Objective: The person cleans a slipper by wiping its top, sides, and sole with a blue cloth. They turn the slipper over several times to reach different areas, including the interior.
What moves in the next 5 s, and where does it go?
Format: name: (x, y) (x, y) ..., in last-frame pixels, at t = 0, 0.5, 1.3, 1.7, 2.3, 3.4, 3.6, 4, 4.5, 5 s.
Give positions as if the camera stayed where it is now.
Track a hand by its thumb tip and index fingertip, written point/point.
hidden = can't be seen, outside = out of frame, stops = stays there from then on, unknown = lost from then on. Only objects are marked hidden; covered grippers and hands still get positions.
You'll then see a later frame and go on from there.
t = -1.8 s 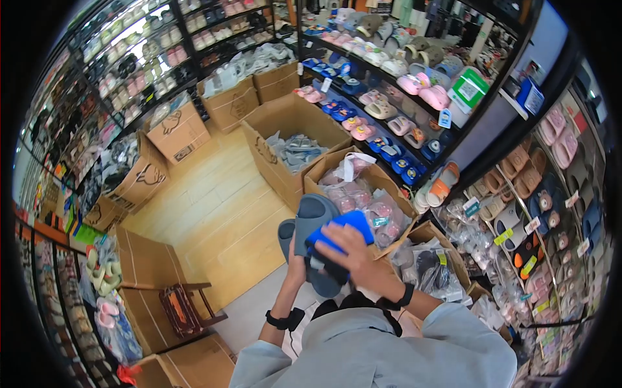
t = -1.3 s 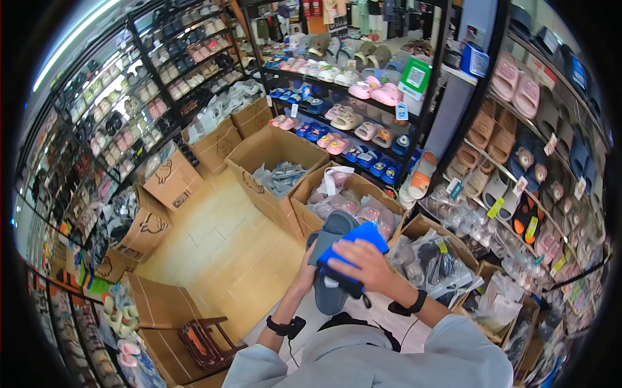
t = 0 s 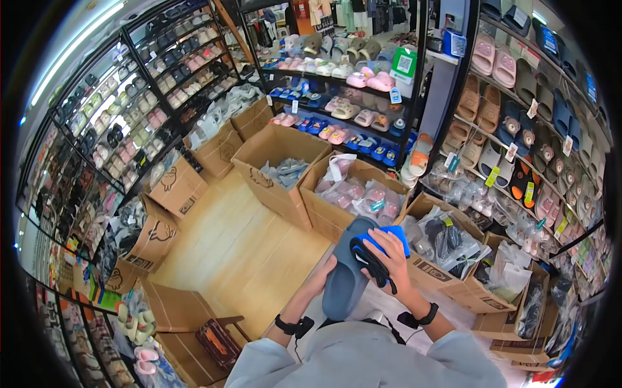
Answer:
pair of gray-blue slippers: (348, 266) (336, 264) (317, 260) (337, 266) (395, 257) (487, 279) (492, 284) (499, 282) (500, 277) (493, 284)
blue and black cleaning cloth: (381, 251) (304, 286) (308, 285) (376, 247) (393, 288) (496, 290) (525, 291) (534, 285) (512, 269) (539, 281)
right hand: (362, 270)/(364, 242) (308, 306)/(279, 299) (303, 302)/(282, 293) (362, 263)/(371, 230) (374, 316)/(368, 298) (476, 301)/(487, 282) (505, 294)/(522, 279) (522, 281)/(534, 273) (498, 270)/(503, 257) (527, 274)/(539, 268)

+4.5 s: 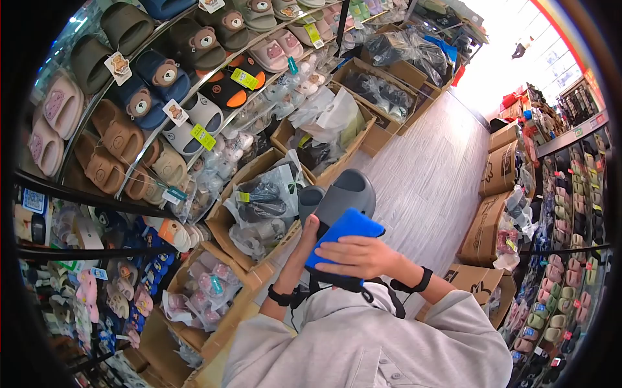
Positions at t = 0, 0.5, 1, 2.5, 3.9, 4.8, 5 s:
pair of gray-blue slippers: (340, 208) (344, 222) (375, 181) (356, 116) (336, 100) stops
blue and black cleaning cloth: (344, 243) (390, 192) (404, 218) (372, 135) (376, 87) (378, 101) (372, 99)
left hand: (310, 217)/(330, 213) (320, 210)/(336, 205) (348, 186)/(364, 189) (332, 113)/(354, 117) (325, 115)/(341, 111) stops
right hand: (335, 276)/(319, 264) (365, 215)/(368, 185) (400, 246)/(385, 238) (375, 150)/(357, 148) (393, 113)/(376, 97) (391, 116)/(380, 115) (386, 113)/(375, 113)

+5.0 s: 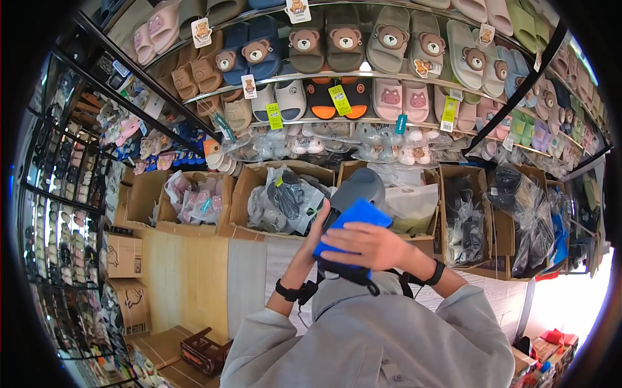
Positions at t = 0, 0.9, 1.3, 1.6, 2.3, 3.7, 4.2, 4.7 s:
pair of gray-blue slippers: (352, 197) (347, 218) (361, 197) (351, 216) (347, 214) (368, 196) (361, 216) (360, 217)
blue and black cleaning cloth: (352, 237) (372, 206) (362, 230) (375, 205) (371, 210) (374, 228) (383, 216) (391, 203)
left hand: (320, 202)/(349, 210) (329, 196)/(350, 199) (334, 192)/(362, 198) (337, 195)/(354, 199) (333, 198)/(347, 200) (343, 198)/(363, 205) (342, 200)/(361, 204) (345, 195)/(364, 197)
right hand: (351, 261)/(326, 252) (356, 239)/(347, 206) (352, 264)/(336, 246) (359, 241)/(350, 211) (351, 247)/(345, 214) (356, 265)/(347, 242) (358, 244)/(361, 212) (366, 229)/(372, 195)

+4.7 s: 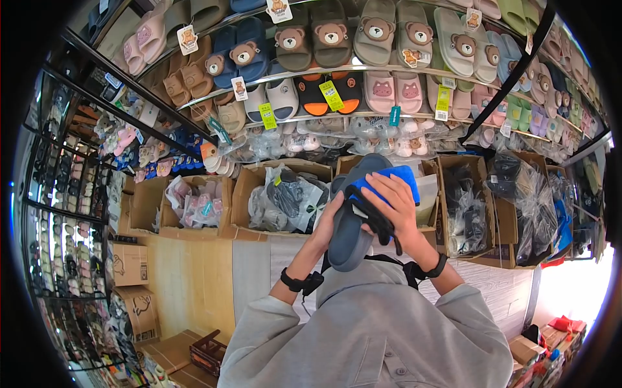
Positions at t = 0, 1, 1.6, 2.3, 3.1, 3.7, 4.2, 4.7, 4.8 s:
pair of gray-blue slippers: (355, 211) (349, 203) (350, 209) (353, 221) (333, 215) (300, 201) (286, 201) (269, 197) (265, 201)
blue and black cleaning cloth: (383, 196) (358, 225) (367, 219) (388, 196) (365, 181) (312, 163) (294, 172) (260, 192) (267, 177)
left hand: (338, 191)/(358, 191) (325, 199)/(349, 202) (336, 199)/(354, 202) (336, 201)/(354, 197) (315, 197)/(335, 196) (279, 182)/(307, 181) (265, 185)/(291, 185) (247, 188)/(274, 187) (245, 187)/(271, 185)
right hand: (359, 223)/(362, 188) (346, 265)/(332, 236) (349, 256)/(340, 228) (370, 219)/(375, 180) (346, 209)/(347, 172) (294, 193)/(290, 158) (282, 200)/(276, 166) (257, 232)/(239, 202) (259, 209)/(247, 177)

